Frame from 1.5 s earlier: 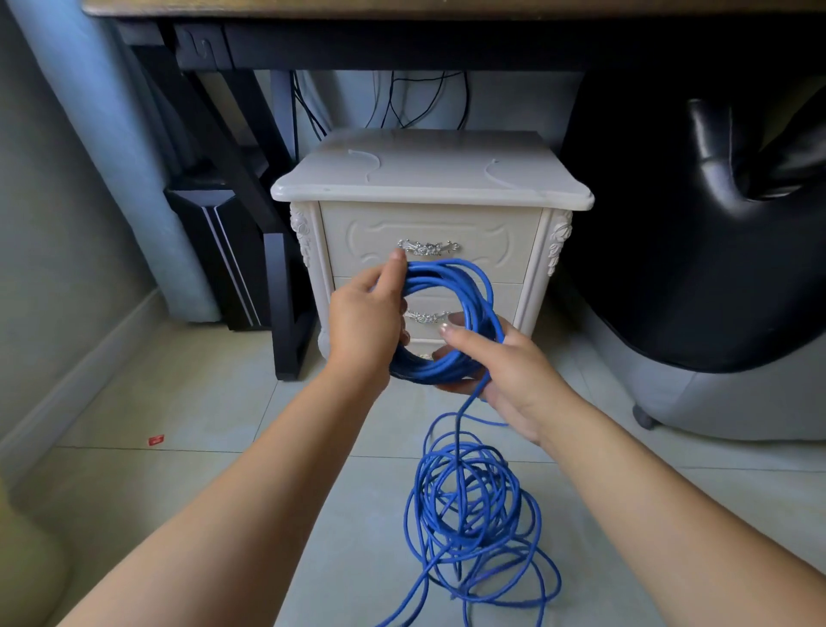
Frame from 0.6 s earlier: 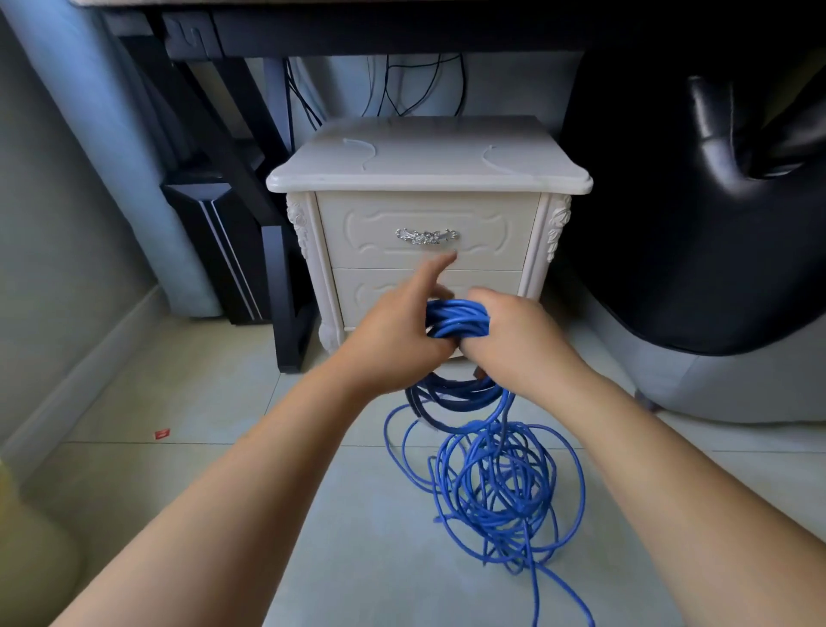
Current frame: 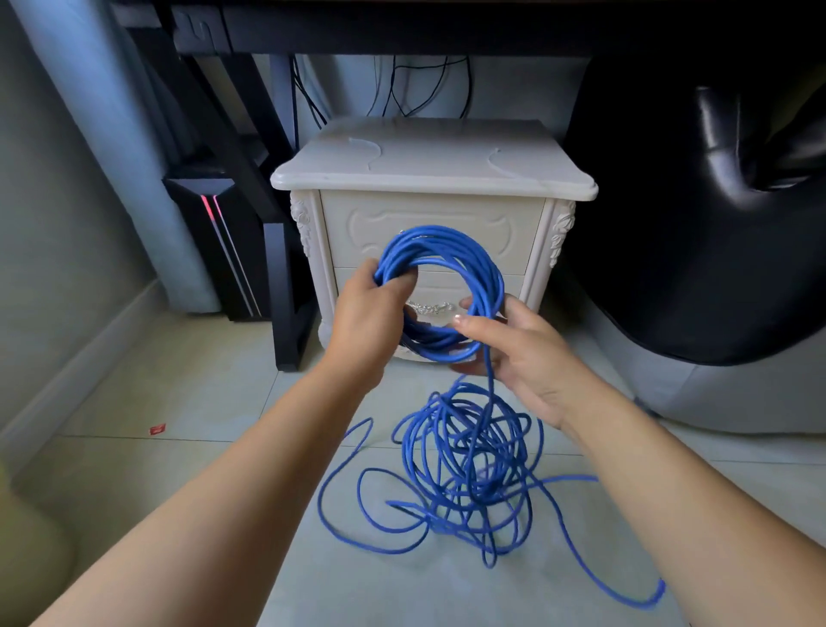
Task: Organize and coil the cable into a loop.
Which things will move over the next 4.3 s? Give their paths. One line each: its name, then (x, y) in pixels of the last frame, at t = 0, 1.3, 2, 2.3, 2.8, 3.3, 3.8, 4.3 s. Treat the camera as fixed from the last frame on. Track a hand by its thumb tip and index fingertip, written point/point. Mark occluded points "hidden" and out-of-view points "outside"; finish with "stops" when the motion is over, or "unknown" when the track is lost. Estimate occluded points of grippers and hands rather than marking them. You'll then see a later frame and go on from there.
blue ethernet cable: (445, 346) (464, 398) (452, 365) (502, 334) (547, 318) (544, 319) (558, 311) (567, 304)
left hand: (409, 270)/(405, 281) (439, 325)/(473, 276) (417, 302)/(424, 290) (508, 309)/(460, 297) (547, 402)/(495, 378) (534, 378)/(507, 360) (456, 364)/(475, 350) (457, 330)/(459, 338)
right hand: (448, 318)/(458, 306) (458, 335)/(460, 326) (453, 326)/(461, 303) (515, 305)/(523, 278) (555, 296)/(568, 279) (548, 296)/(558, 285) (565, 276)/(569, 263) (583, 277)/(595, 264)

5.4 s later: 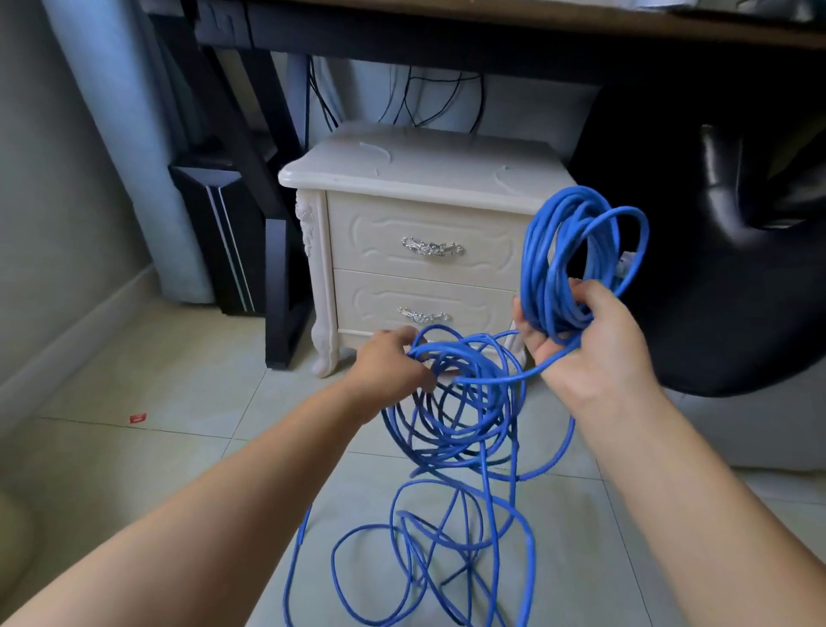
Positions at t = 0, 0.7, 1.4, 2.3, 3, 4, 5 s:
blue ethernet cable: (549, 330) (564, 318) (532, 340) (480, 372) (462, 382) (432, 396) (348, 308)
left hand: (434, 384)/(431, 364) (473, 421)/(488, 419) (446, 345)/(447, 360) (421, 323)/(470, 296) (477, 340)/(468, 339) (433, 329)/(433, 327) (298, 237)/(281, 235)
right hand: (553, 284)/(565, 286) (563, 265)/(573, 267) (597, 310)/(604, 289) (544, 327)/(531, 306) (512, 329)/(495, 303) (482, 307)/(480, 338) (533, 356)/(550, 379)

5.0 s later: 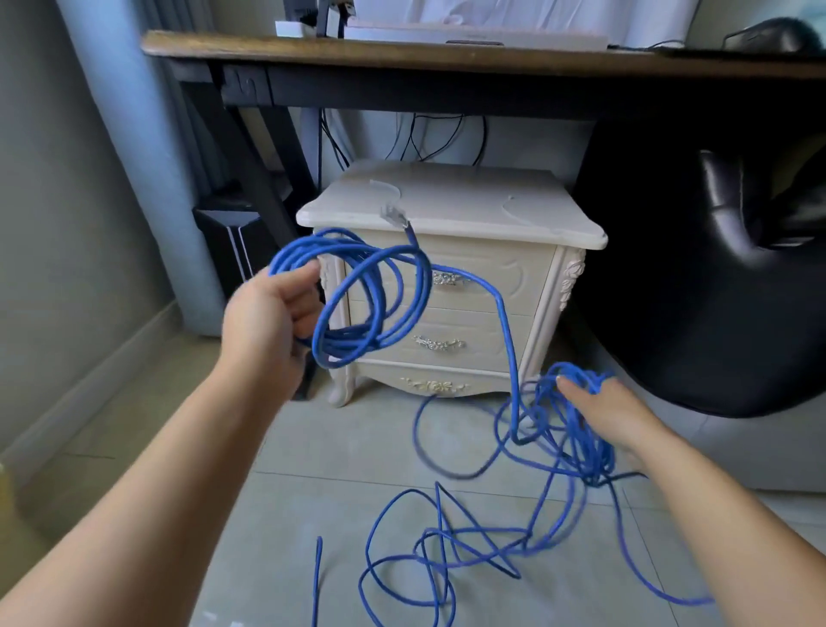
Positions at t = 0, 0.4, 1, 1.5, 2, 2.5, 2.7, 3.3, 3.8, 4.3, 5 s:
blue ethernet cable: (368, 343) (416, 373) (470, 420) (468, 425) (464, 448) (444, 417) (441, 415) (455, 429) (436, 387) (455, 401) (457, 448)
left hand: (321, 280)/(307, 280) (383, 304)/(379, 300) (474, 338)/(463, 362) (456, 328)/(448, 343) (452, 384)/(491, 314) (418, 335)/(430, 331) (418, 344)/(425, 339) (439, 370)/(467, 320) (403, 310)/(408, 307) (434, 335)/(434, 351) (449, 384)/(485, 315)
right hand: (550, 383)/(568, 405) (459, 333)/(484, 275) (487, 367)/(484, 355) (470, 375)/(475, 351) (470, 383)/(456, 358) (438, 376)/(463, 354) (433, 382)/(456, 365) (465, 378)/(462, 362) (437, 376)/(443, 365) (457, 340)/(463, 358) (463, 384)/(467, 386)

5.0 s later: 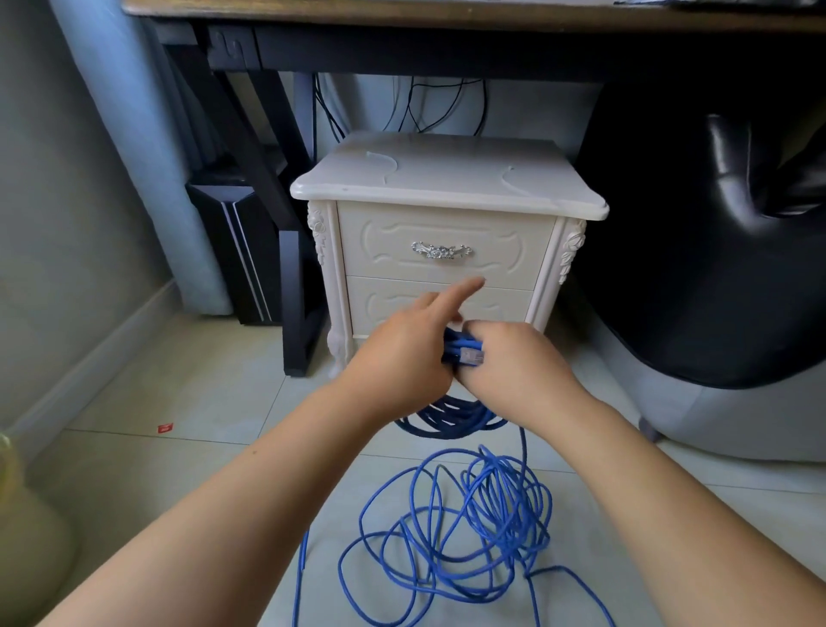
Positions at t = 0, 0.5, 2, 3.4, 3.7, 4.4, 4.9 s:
blue ethernet cable: (452, 416) (442, 402) (438, 375) (455, 385) (434, 367) (467, 412) (456, 433)
left hand: (444, 353)/(481, 284) (419, 322)/(436, 312) (417, 293)/(413, 298) (438, 307)/(426, 309) (410, 297)/(404, 307) (475, 316)/(455, 295) (472, 305)/(450, 342)
right hand: (458, 354)/(462, 355) (454, 350)/(457, 342) (446, 344)/(449, 337) (490, 287)/(461, 312) (468, 306)/(442, 294) (486, 340)/(481, 307) (453, 355)/(460, 286)

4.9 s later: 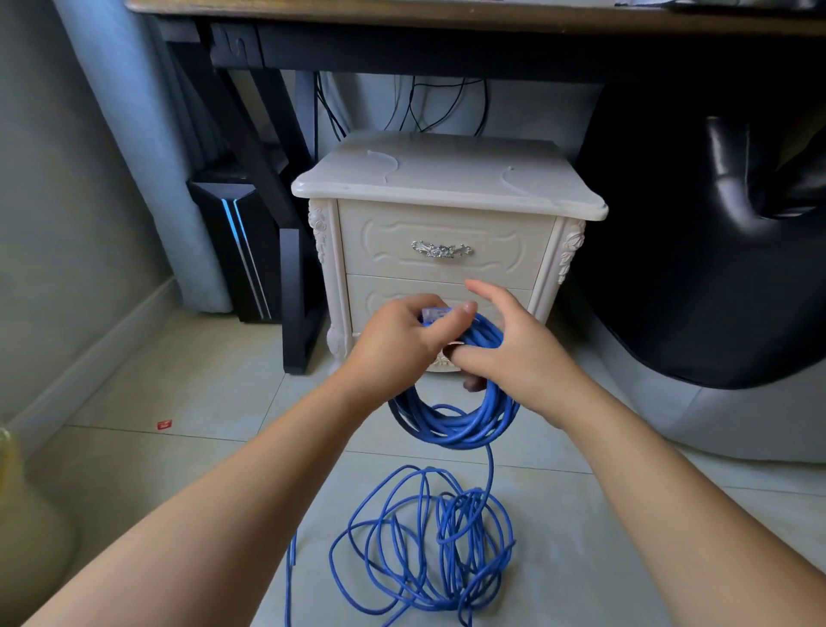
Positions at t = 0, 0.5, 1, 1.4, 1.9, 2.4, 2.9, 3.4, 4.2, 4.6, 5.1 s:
blue ethernet cable: (454, 429) (461, 390) (460, 416) (445, 382) (463, 398) (459, 422) (444, 385) (467, 384) (454, 431) (441, 415) (409, 396)
left hand: (471, 302)/(449, 339) (422, 291)/(445, 313) (448, 358)/(466, 320) (418, 302)/(414, 305) (457, 326)/(445, 299) (443, 333)/(451, 327) (413, 314)/(412, 312) (448, 330)/(444, 332) (475, 331)/(449, 335) (448, 301)/(430, 319) (414, 292)/(391, 309)
right hand: (452, 352)/(460, 284) (474, 339)/(479, 327) (463, 362)/(459, 342) (441, 351)/(455, 322) (478, 347)/(480, 325) (451, 330)/(472, 287) (498, 305)/(443, 320) (482, 334)/(495, 322) (452, 355)/(463, 353) (498, 307)/(458, 350) (489, 330)/(481, 327)

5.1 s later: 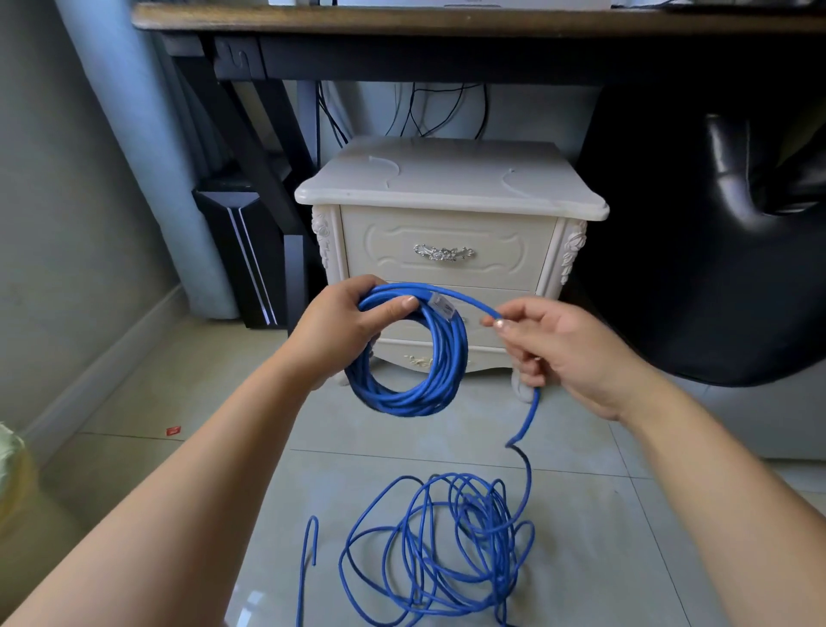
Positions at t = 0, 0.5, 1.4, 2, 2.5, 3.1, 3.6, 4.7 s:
blue ethernet cable: (413, 398) (418, 375) (456, 412) (446, 365) (458, 397) (440, 377) (426, 357) (463, 372)
left hand: (416, 295)/(394, 313) (395, 261)/(394, 292) (449, 350)/(468, 322) (422, 293)/(422, 310) (446, 336)/(439, 276) (424, 303)/(417, 306) (398, 295)/(396, 306) (442, 295)/(437, 304)
right hand: (491, 332)/(483, 329) (432, 331)/(446, 329) (468, 357)/(467, 331) (441, 346)/(458, 334) (476, 353)/(475, 333) (479, 293)/(453, 322) (447, 384)/(454, 349) (481, 316)/(485, 315)

